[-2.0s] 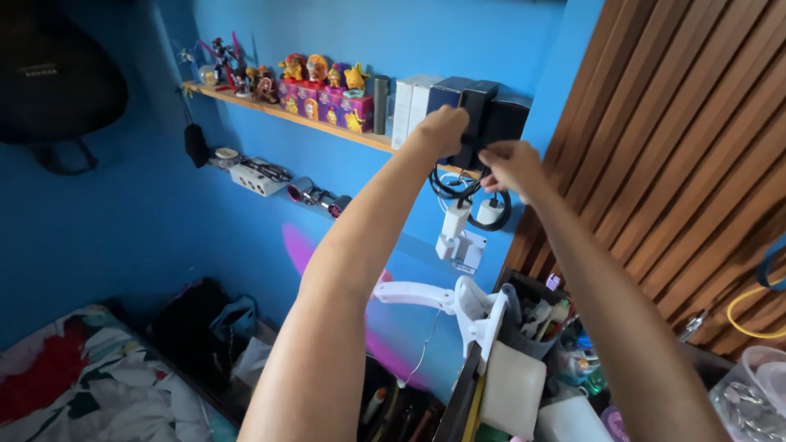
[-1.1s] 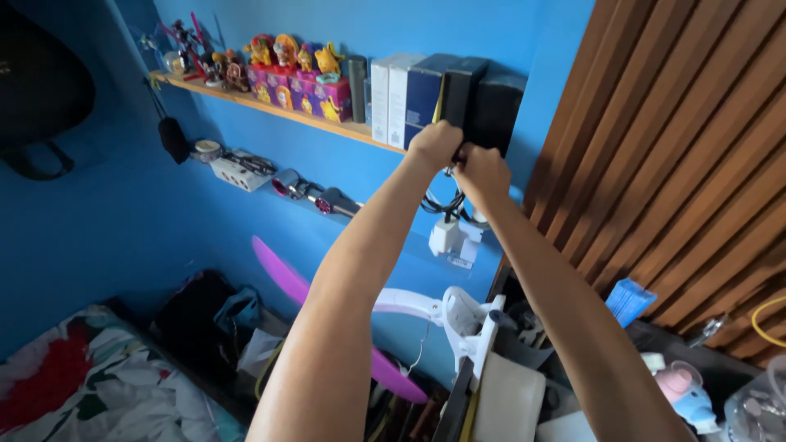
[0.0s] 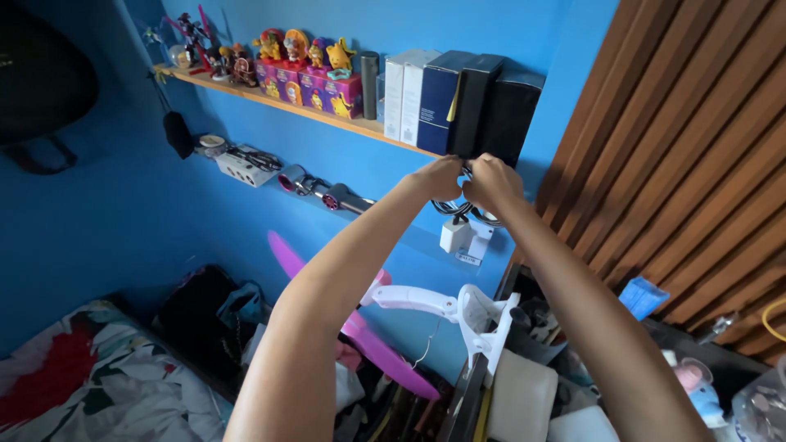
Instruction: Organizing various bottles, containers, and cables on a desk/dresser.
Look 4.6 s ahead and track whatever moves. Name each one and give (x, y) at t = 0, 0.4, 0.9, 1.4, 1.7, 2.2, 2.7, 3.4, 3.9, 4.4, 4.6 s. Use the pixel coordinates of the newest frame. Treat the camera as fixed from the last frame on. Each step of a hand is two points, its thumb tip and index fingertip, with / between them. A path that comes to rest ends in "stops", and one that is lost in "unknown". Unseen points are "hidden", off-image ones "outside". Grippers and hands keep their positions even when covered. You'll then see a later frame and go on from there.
coiled black and white charger cables: (458, 205) (463, 184) (481, 153) stops
left hand: (456, 187)/(462, 174) (451, 195)/(463, 178) (457, 285)/(470, 273) outside outside outside outside outside outside outside outside
right hand: (470, 184)/(466, 171) (477, 207)/(474, 179) (464, 282)/(462, 245) outside outside unknown

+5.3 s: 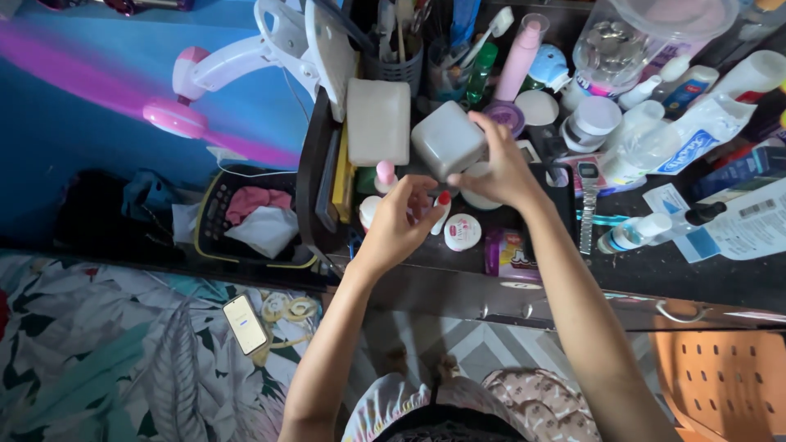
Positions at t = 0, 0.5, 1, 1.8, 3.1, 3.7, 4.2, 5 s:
translucent white square box: (448, 140) (453, 136) (516, 165) (562, 221) (713, 257) stops
clear round plastic tub: (669, 15) (669, 15) hidden hidden outside (638, 3) (639, 25) (651, 27)
left hand: (443, 210)/(433, 186) (445, 212)/(436, 186) (478, 215)/(473, 183) (542, 221)/(534, 195) outside outside outside outside
right hand: (451, 180)/(473, 113) (441, 172)/(474, 109) (541, 197)/(544, 139) (539, 263)/(602, 199) (695, 22)/outside outside outside (628, 3)/outside

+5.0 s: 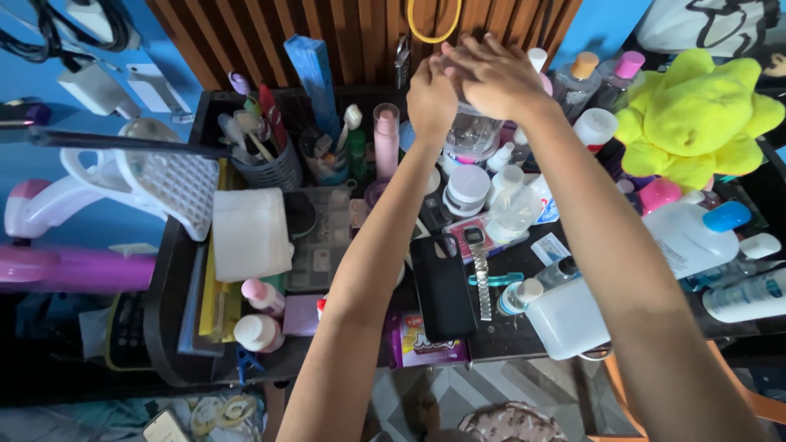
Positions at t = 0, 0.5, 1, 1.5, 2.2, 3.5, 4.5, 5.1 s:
clear round plastic tub: (474, 98) (466, 74) (490, 105) stops
white glue bottle with red cap: (322, 307) (322, 307) (322, 307) (322, 307) (355, 306) (379, 331) (375, 318) (374, 315)
left hand: (434, 54)/(439, 50) (425, 51)/(411, 46) (395, 253)/(403, 233) (316, 350)/(314, 326) (323, 351)/(315, 325) (364, 337)/(387, 332) (389, 338)/(377, 321) (391, 330)/(361, 309)
right hand: (451, 75)/(448, 43) (489, 79)/(495, 53) (415, 234)/(414, 199) (348, 324)/(341, 277) (359, 289)/(354, 273) (399, 283)/(380, 275) (387, 285)/(381, 274) (381, 281)/(380, 279)

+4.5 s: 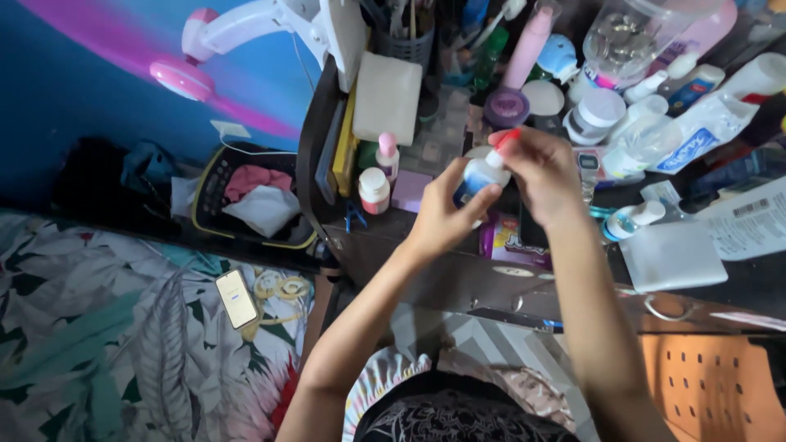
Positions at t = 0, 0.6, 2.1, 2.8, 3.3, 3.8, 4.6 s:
white glue bottle with red cap: (484, 174) (480, 174) (461, 183) (413, 193) (478, 116) outside outside
left hand: (496, 189)/(485, 177) (496, 187)/(473, 164) (479, 202)/(451, 186) (430, 206)/(412, 187) (451, 193)/(439, 168) (489, 152)/(487, 131) (490, 111)/(490, 92)
right hand: (504, 147)/(498, 141) (497, 146)/(494, 146) (470, 168)/(465, 161) (421, 188)/(415, 170) (507, 102)/(508, 87) outside outside

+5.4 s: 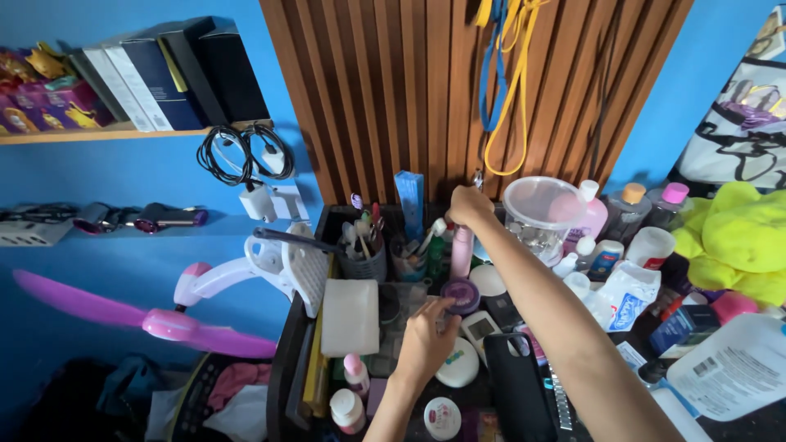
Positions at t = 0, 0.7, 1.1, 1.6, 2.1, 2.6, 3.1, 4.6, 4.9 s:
small white jar with pink label: (442, 417) (442, 417) (442, 417) (478, 427) (476, 415) (466, 416) (469, 413) (475, 420) (475, 420)
round white jar with blue-green logo: (458, 362) (458, 362) (458, 362) (458, 362) (458, 362) (475, 369) (476, 362) (498, 344) (495, 343)
left hand: (457, 318)/(451, 301) (471, 382)/(463, 354) (480, 414)/(469, 379) outside/(474, 403) (490, 435)/(470, 396) (477, 440)/(459, 399) outside/(459, 391) (482, 335)/(489, 326) (481, 335)/(487, 327)
right hand: (449, 220)/(458, 208) (499, 262)/(503, 252) (520, 374)/(520, 351) (513, 417)/(511, 396) (510, 423)/(504, 400) (486, 400)/(482, 354) (478, 389)/(488, 346) (541, 304)/(579, 284) (540, 296)/(577, 282)

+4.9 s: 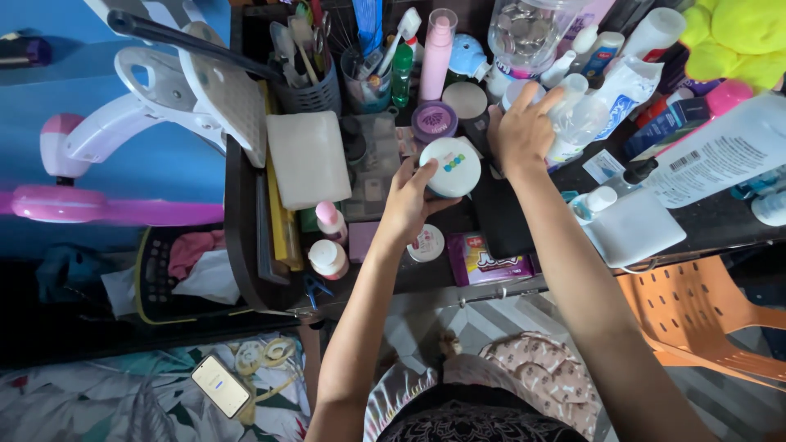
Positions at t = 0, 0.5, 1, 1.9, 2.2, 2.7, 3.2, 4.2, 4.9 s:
small white jar with pink label: (426, 243) (426, 243) (426, 243) (426, 243) (426, 243) (426, 243) (426, 243) (416, 217) (409, 205)
round white jar with blue-green logo: (450, 168) (451, 177) (431, 181) (481, 189) (642, 260) (721, 312) (691, 264) (386, 250) (394, 252)
round purple jar: (434, 122) (434, 122) (434, 122) (547, 84) (733, 193) (732, 223) (700, 222) stops
left hand: (432, 161)/(437, 151) (435, 169)/(438, 159) (413, 177)/(417, 167) (455, 183)/(467, 171) (607, 238)/(614, 227) (689, 290)/(691, 284) (655, 245)/(651, 232) (386, 253)/(379, 237) (395, 243)/(373, 248)
right hand: (492, 108)/(533, 88) (492, 111)/(537, 81) (468, 109)/(514, 73) (534, 114)/(573, 80) (710, 213)/(785, 191) (722, 233)/(780, 225) outside (419, 240)/(414, 207) (395, 153)/(398, 142)

